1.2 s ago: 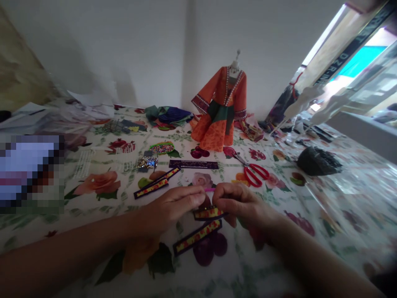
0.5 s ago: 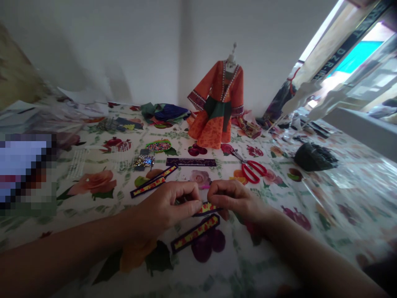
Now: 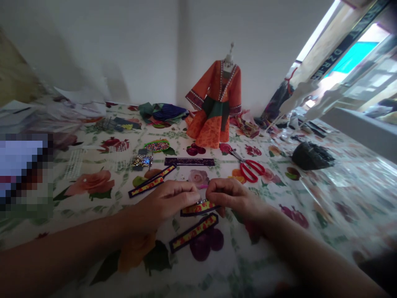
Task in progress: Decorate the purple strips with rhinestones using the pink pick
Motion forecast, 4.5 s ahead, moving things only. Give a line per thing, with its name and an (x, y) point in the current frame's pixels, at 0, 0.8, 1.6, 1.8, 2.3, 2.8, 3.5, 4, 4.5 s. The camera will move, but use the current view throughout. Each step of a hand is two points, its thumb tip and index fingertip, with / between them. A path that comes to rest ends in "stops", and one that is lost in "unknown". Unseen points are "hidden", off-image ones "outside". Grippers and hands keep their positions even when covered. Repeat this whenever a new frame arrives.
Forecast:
purple strip with yellow floral band: (197, 209) (196, 202) (200, 196) (200, 194) (201, 193) (202, 186) (205, 187) (201, 195) (198, 202)
left hand: (203, 194)/(192, 208) (201, 190)/(190, 204) (200, 189)/(190, 203) (200, 186)/(192, 202) (201, 190)/(192, 204) (192, 176)/(190, 198) (194, 188)/(200, 191) (200, 191)/(195, 204) (201, 192)/(200, 201)
right hand: (207, 197)/(213, 204) (206, 189)/(212, 202) (210, 183)/(212, 197) (210, 180)/(217, 197) (220, 173)/(205, 187) (217, 174)/(216, 181) (219, 176)/(217, 182) (214, 182)/(208, 190) (208, 185)/(210, 195)

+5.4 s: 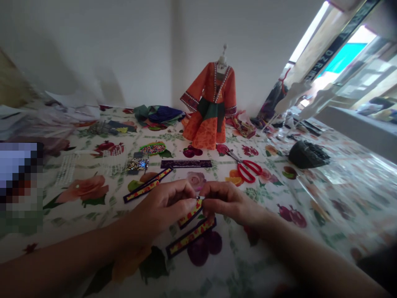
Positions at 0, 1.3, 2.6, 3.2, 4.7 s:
purple strip with yellow floral band: (191, 214) (188, 220) (190, 221) (190, 222) (190, 227)
left hand: (198, 200)/(193, 206) (196, 202)/(188, 213) stops

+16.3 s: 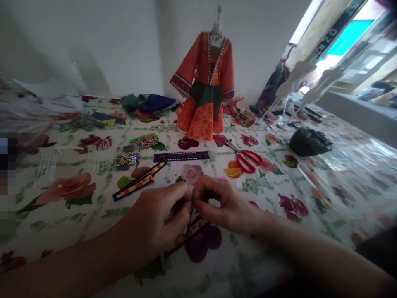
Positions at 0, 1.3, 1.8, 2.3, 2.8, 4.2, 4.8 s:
purple strip with yellow floral band: (188, 227) hidden (183, 210) (182, 211) (182, 213) (190, 209) (184, 210)
right hand: (195, 209)/(199, 207) (200, 193)/(206, 190) (257, 143)/(260, 143) (264, 140)/(264, 142) (260, 138)/(262, 137) (197, 193)/(197, 190) (196, 194)/(199, 192)

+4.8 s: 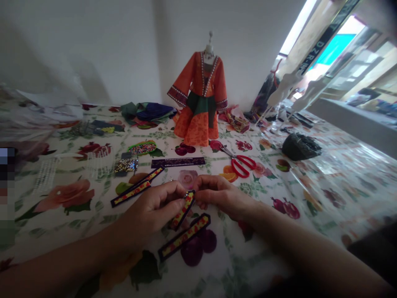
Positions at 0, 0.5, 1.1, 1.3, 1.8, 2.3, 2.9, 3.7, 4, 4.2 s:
purple strip with yellow floral band: (181, 214) (175, 220) (177, 223) (178, 220) (180, 216) (175, 226) stops
left hand: (190, 199)/(190, 205) (190, 199)/(188, 203) (191, 202)/(189, 207) (193, 202)/(189, 210) (190, 203)/(181, 211) (191, 203)/(184, 212) stops
right hand: (192, 199)/(195, 197) (195, 199)/(192, 194) (193, 202)/(194, 199) (193, 204)/(194, 201) (192, 207)/(192, 200) (189, 211)/(190, 206) stops

